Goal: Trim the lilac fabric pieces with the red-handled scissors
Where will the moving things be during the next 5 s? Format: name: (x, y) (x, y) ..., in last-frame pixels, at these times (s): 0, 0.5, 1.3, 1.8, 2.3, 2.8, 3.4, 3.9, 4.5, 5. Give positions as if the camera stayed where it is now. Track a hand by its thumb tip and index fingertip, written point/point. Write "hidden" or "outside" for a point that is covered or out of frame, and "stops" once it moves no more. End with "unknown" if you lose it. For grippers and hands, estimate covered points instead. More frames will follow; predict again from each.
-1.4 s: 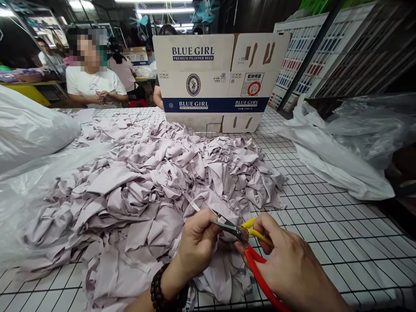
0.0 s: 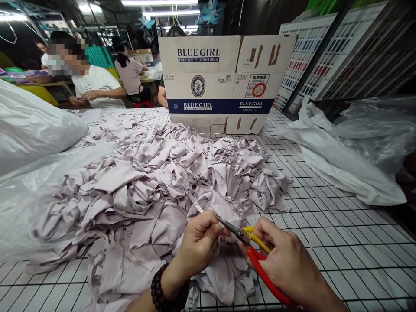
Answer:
red and yellow handled scissors: (248, 242) (250, 224) (318, 239) (324, 253) (302, 220) (288, 203) (281, 188) (244, 230) (242, 219) (254, 234)
lilac fabric piece with straps: (224, 247) (214, 219) (246, 243) (235, 261) (232, 194) (238, 214) (236, 213) (225, 217) (224, 214) (229, 222)
left hand: (224, 222)/(225, 240) (193, 228)/(198, 245) (247, 271)/(238, 248) (183, 232)/(150, 258) (201, 125)/(198, 125) (204, 223)/(201, 218) (215, 234)/(202, 236) (221, 221)/(222, 232) (225, 218)/(228, 230) (230, 217)/(228, 231)
right hand: (242, 243)/(266, 246) (232, 221)/(247, 214) (282, 235)/(286, 228) (296, 287)/(286, 257) (274, 225)/(267, 220) (266, 208)/(263, 202) (260, 193)/(262, 188) (224, 236)/(239, 224) (222, 221)/(230, 216) (246, 238)/(262, 234)

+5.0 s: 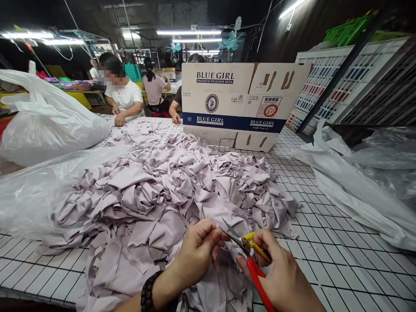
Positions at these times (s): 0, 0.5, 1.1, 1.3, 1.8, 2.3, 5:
red and yellow handled scissors: (250, 252) (245, 252) (246, 255) (246, 256) (247, 258) (291, 251) (259, 247)
lilac fabric piece with straps: (224, 234) (225, 231) (224, 229) (224, 228) (224, 229) (226, 237) (171, 244)
left hand: (225, 228)/(223, 243) (221, 233)/(218, 251) (225, 235)/(221, 252) (224, 236)/(224, 252) (225, 239)/(224, 254) (218, 244)/(218, 261) (206, 170)/(228, 149)
right hand: (241, 255)/(258, 254) (244, 255)/(254, 251) (242, 257)/(258, 259) (244, 258)/(258, 258) (246, 259)/(262, 262) (271, 244)/(291, 259) (238, 276)/(220, 237)

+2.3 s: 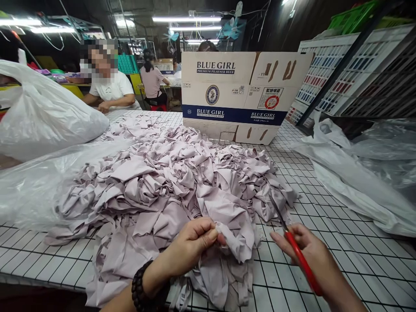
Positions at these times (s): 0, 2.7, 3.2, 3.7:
red and yellow handled scissors: (291, 238) (262, 233) (241, 233) (226, 233)
lilac fabric piece with straps: (229, 225) (178, 230) (169, 224) (170, 250)
left hand: (222, 232)/(221, 248) (214, 155)/(234, 137) unknown
right hand: (271, 232)/(290, 245) (242, 259)/(224, 224) (220, 256)/(217, 243) (214, 242)/(225, 232)

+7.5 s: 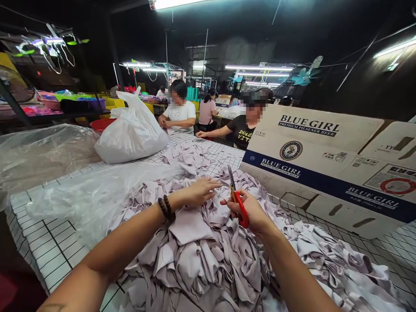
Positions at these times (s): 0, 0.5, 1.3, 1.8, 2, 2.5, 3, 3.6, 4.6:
red and yellow handled scissors: (236, 197) (226, 193) (260, 183) hidden hidden hidden hidden hidden outside
lilac fabric piece with straps: hidden (217, 209) (228, 210) (252, 238) (270, 227) outside outside outside outside
left hand: (213, 194)/(219, 192) (215, 199)/(212, 202) (207, 155)/(211, 151) (245, 220)/(244, 223) (279, 203)/(281, 211) outside outside outside outside
right hand: (224, 206)/(234, 198) (214, 198)/(227, 193) (241, 182)/(250, 184) outside unknown

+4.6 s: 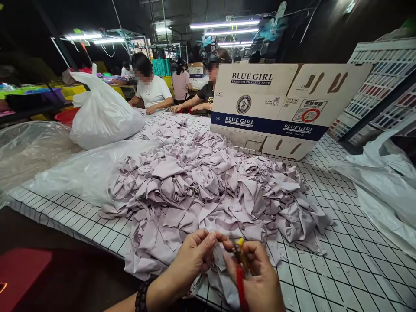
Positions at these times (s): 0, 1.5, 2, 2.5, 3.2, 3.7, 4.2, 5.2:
red and yellow handled scissors: (239, 264) (252, 235) (247, 240) (245, 241) (244, 245) (244, 246) (244, 246) (279, 249)
lilac fabric piece with straps: (220, 264) (225, 238) (225, 247) (223, 251) (222, 256) (222, 257) (223, 257) (223, 236)
left hand: (220, 235)/(223, 242) (228, 215)/(233, 230) (225, 219)/(226, 237) (226, 222)/(225, 242) (225, 224)/(226, 243) (225, 224)/(227, 242) (224, 224)/(225, 243) (198, 226)/(201, 243)
right hand: (227, 255)/(236, 251) (241, 241)/(256, 239) (239, 243)/(253, 240) (239, 244)/(253, 242) (238, 248)/(256, 247) (237, 252)/(256, 249) (239, 249)/(256, 248) (260, 240)/(274, 243)

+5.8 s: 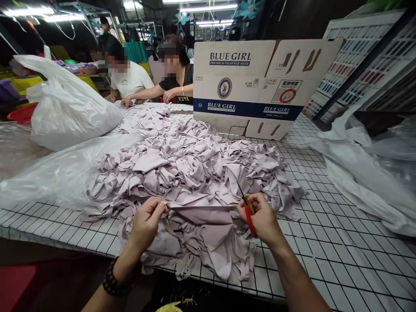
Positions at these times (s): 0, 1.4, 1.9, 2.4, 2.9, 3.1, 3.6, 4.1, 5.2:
red and yellow handled scissors: (248, 209) (226, 244) (219, 217) (221, 212) (228, 219) (231, 223) (225, 224) (225, 226) (226, 228)
lilac fabric piece with straps: (205, 221) (210, 249) (203, 237) (200, 219) (207, 222) (209, 236) (205, 241) (205, 244) (206, 245)
left hand: (166, 204)/(166, 214) (215, 219)/(222, 218) (206, 215)/(213, 228) (197, 206)/(207, 218) (203, 203)/(208, 217) (208, 206)/(209, 221) (209, 208)/(208, 228) (208, 210)/(210, 226) (207, 211)/(207, 229)
right hand: (238, 205)/(248, 203) (221, 237)/(225, 228) (204, 219)/(212, 208) (203, 214)/(212, 209) unknown

